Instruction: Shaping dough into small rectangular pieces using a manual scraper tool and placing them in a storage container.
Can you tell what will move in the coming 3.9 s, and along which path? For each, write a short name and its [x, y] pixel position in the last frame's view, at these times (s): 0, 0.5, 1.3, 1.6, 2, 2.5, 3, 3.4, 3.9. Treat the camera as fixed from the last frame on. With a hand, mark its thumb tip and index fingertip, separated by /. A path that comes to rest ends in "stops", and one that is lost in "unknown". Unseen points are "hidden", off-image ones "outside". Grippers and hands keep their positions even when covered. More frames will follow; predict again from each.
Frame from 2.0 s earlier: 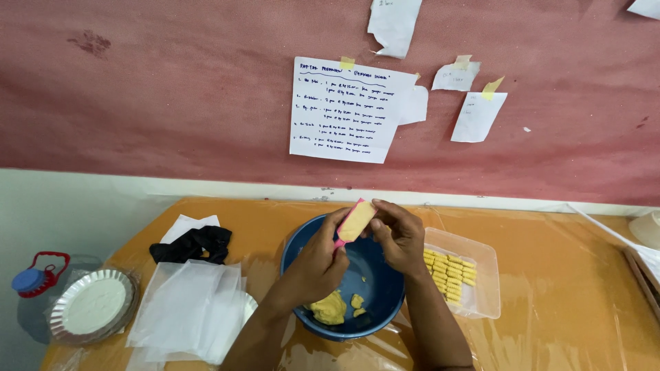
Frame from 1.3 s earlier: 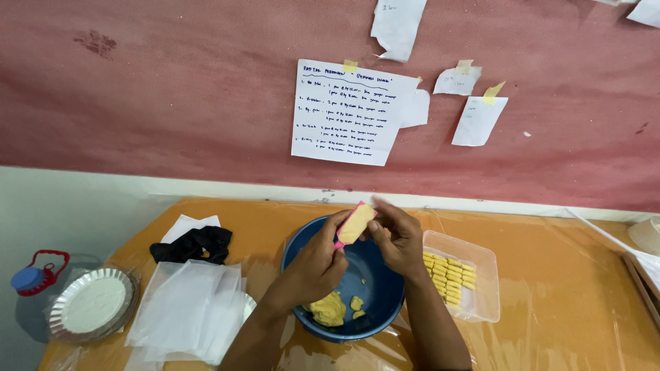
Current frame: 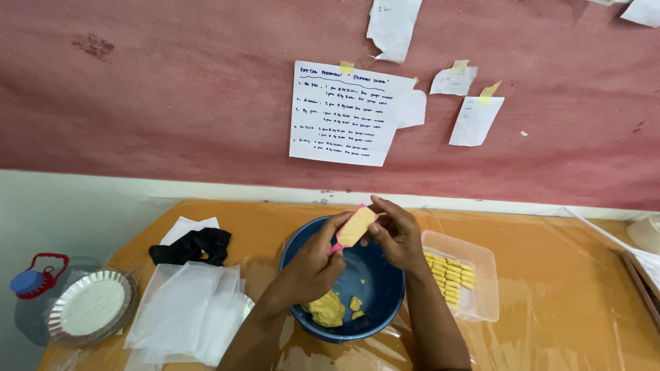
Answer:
pink ridged plastic scraper: [353, 228] [353, 223] [363, 221] [371, 223] [368, 221] [368, 220] [357, 220] stops
flattened yellow dough piece: [357, 226] [357, 220] [367, 219] [375, 220] [373, 218] [370, 217] [360, 216] stops
left hand: [343, 251]/[358, 212] [338, 250]/[351, 209] [345, 248]/[356, 223] [360, 247]/[365, 226] [359, 244]/[361, 222] [358, 241]/[362, 220] [338, 248]/[351, 217] [335, 259]/[355, 216] [334, 257]/[354, 216]
right hand: [370, 227]/[372, 197] [364, 235]/[383, 183] [354, 230]/[352, 250] [360, 230]/[361, 245] [359, 229]/[359, 245] [363, 232]/[354, 237] [357, 232]/[384, 190] [348, 233]/[375, 190] [344, 240]/[368, 190]

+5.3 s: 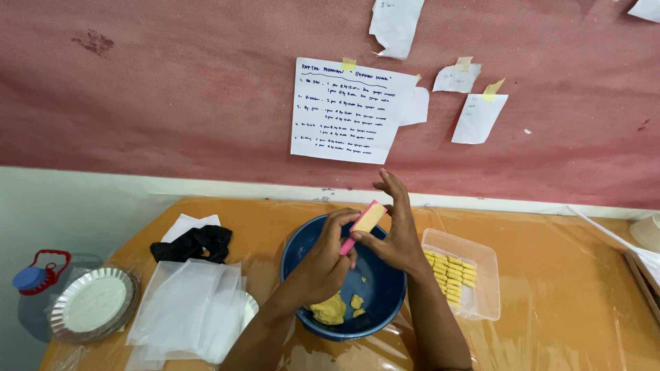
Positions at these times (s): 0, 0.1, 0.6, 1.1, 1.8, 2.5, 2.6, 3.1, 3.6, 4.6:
left hand: [346, 254]/[363, 218] [349, 252]/[364, 217] [350, 252]/[362, 222] [350, 252]/[362, 222] [346, 251]/[359, 222] [346, 249]/[357, 221] [346, 249]/[357, 221] [336, 253]/[354, 217] [334, 253]/[352, 215] [323, 259]/[347, 225]
right hand: [351, 230]/[381, 172] [353, 230]/[381, 171] [366, 230]/[388, 173] [360, 224]/[387, 169] [362, 227]/[391, 170] [364, 226]/[381, 222] [366, 225]/[378, 219] [376, 211]/[379, 210] [371, 215]/[375, 208] [477, 288]/[478, 284]

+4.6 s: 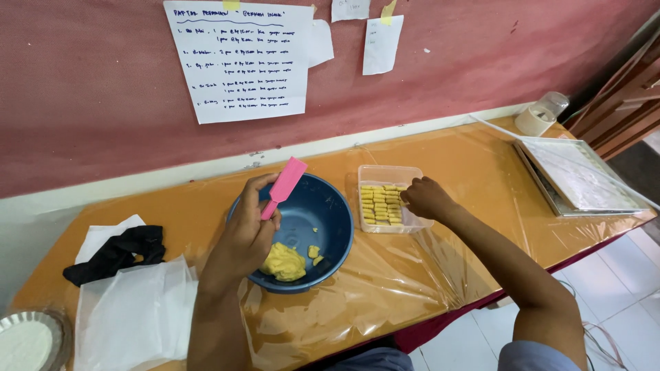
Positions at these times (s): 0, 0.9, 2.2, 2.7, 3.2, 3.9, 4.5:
pink ridged plastic scraper: [286, 182] [268, 178] [254, 171] [243, 174] [217, 174] [238, 170] [270, 170]
small yellow dough lump: [313, 251] [313, 251] [279, 178] [231, 184] [210, 183] [232, 179] [270, 177]
left hand: [260, 225]/[274, 184] [252, 218]/[258, 171] [249, 190]/[260, 178] [241, 192]/[252, 179] [220, 185]/[235, 181] [236, 176]/[251, 179] [271, 180]/[275, 180]
right hand: [409, 208]/[409, 203] [357, 210]/[352, 198] [283, 186]/[284, 169] [249, 183]/[238, 174] [237, 183]/[232, 179] [251, 185]/[250, 170] [283, 181]/[278, 174]

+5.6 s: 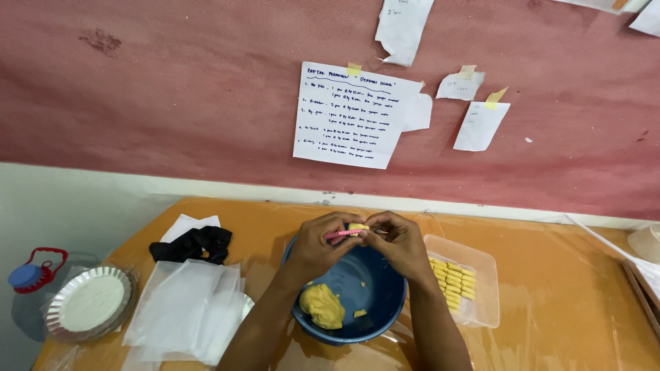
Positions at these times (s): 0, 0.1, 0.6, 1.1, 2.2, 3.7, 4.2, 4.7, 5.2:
pink ridged plastic scraper: [341, 234] [341, 236] [328, 231] [302, 210] [346, 224] [362, 230] [368, 230] stops
small yellow dough lump: [358, 227] [360, 228] [347, 235] [328, 216] [350, 234] [359, 234] [367, 235] [367, 236] [376, 233]
left hand: [367, 239]/[333, 248] [363, 238]/[333, 248] [361, 240]/[332, 250] [335, 220]/[328, 200] [334, 240]/[349, 238] [342, 240]/[347, 250] [347, 248]/[352, 243] [356, 243]/[353, 244] [353, 252]/[357, 249]
right hand: [361, 232]/[363, 225] [363, 232]/[365, 226] [370, 235]/[375, 229] [372, 235]/[370, 226] [354, 235]/[348, 229] [353, 238]/[352, 246] [355, 234]/[353, 249] [369, 244]/[355, 246] [364, 234]/[355, 259]

